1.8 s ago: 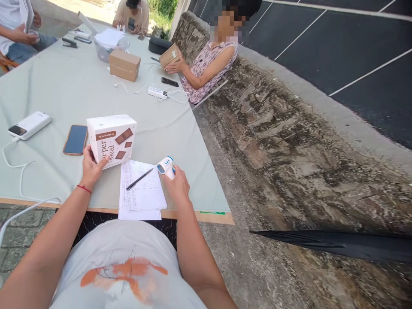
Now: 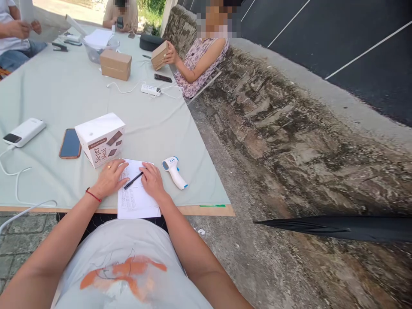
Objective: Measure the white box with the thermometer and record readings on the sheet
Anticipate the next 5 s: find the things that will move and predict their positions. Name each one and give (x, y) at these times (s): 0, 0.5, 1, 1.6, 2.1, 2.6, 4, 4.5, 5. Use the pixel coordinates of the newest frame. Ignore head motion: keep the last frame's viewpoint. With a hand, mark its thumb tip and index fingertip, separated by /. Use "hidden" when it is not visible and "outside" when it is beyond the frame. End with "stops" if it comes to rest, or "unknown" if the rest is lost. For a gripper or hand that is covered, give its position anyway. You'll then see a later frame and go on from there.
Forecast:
black pen: (133, 180) (130, 179) (164, 178) (151, 163) (152, 163) (145, 164) stops
right hand: (144, 175)/(137, 170) (144, 174)/(138, 173) (156, 170)/(151, 168) (137, 161)/(136, 163) (138, 162)/(138, 163) (134, 163)/(134, 165) stops

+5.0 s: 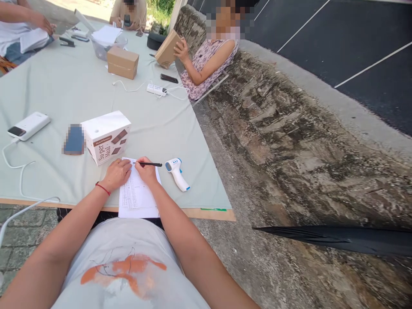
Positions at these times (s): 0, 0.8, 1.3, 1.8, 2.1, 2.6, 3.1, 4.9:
white Super Meal box: (106, 137) (106, 137) (106, 137) (106, 137) (106, 137) (106, 137) (106, 137) (118, 134)
left hand: (129, 170)/(132, 168) (129, 169)/(132, 168) (129, 170)/(131, 168) (129, 170)/(131, 168) (129, 170)/(131, 168) (129, 170)/(131, 170) (127, 166)/(131, 163) (118, 159)/(103, 145)

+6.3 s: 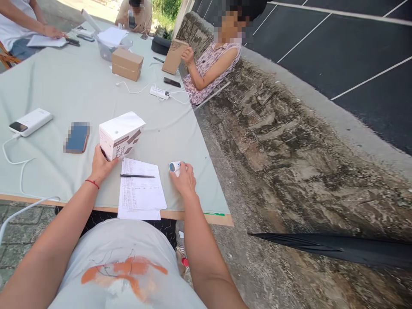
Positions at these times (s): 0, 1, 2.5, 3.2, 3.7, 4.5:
white and blue infrared thermometer: (176, 170) (138, 163) (134, 163) (138, 163) (147, 164) (151, 178)
right hand: (172, 172)/(180, 164) (135, 167)/(135, 168) (127, 164)/(130, 170) (130, 165)/(129, 165) (139, 168)/(138, 168) (139, 187)/(138, 187)

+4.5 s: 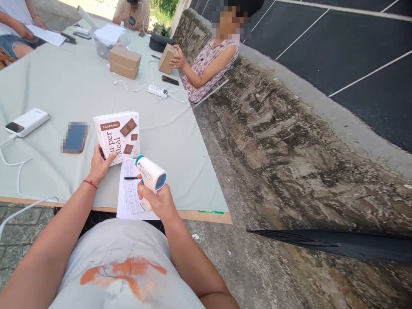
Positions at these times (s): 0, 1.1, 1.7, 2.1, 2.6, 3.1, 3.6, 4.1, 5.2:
white and blue infrared thermometer: (149, 178) (172, 167) (172, 167) (175, 174) stops
black pen: (133, 178) (133, 178) (133, 178) (140, 175) (172, 164) (158, 167) (153, 164) (149, 166) (149, 165)
right hand: (137, 187)/(137, 187) (170, 174)/(173, 168) (168, 173)/(171, 168) (150, 179)/(147, 176) (152, 163)/(154, 164) (142, 166)/(142, 166) (138, 165)/(138, 165) stops

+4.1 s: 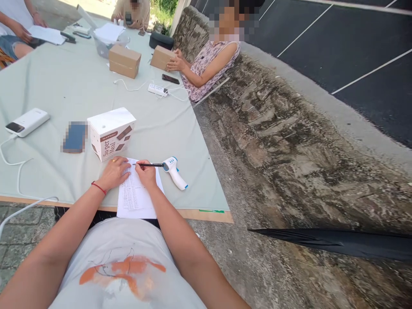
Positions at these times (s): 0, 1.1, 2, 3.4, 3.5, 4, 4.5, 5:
right hand: (136, 165)/(136, 165) (137, 165)/(136, 165) (138, 165)/(137, 165) (141, 163)/(140, 164) (141, 164)/(140, 164) (140, 164)/(140, 164) (141, 162)/(141, 163) (151, 164)/(146, 162)

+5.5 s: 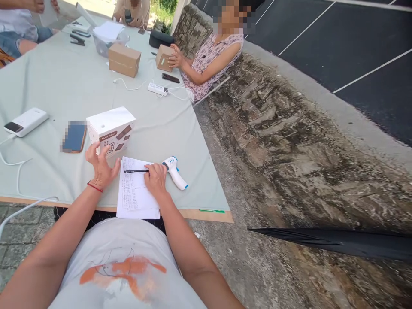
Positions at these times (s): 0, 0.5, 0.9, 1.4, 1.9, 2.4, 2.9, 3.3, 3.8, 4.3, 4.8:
white Super Meal box: (111, 132) (111, 132) (109, 133) (128, 145) stops
white and blue infrared thermometer: (175, 173) (175, 173) (175, 173) (171, 166) (170, 166) (139, 170) stops
left hand: (119, 158)/(108, 146) (115, 154)/(91, 137) (114, 153)/(97, 143) (121, 157)/(114, 148) (122, 156)/(117, 145) stops
right hand: (149, 172)/(143, 168) (148, 172)/(142, 169) (162, 165)/(162, 158) (166, 167)/(175, 161) (165, 167)/(167, 170) (134, 174)/(136, 177) (133, 172)/(133, 175) (133, 172)/(134, 176) (133, 174)/(132, 175) stops

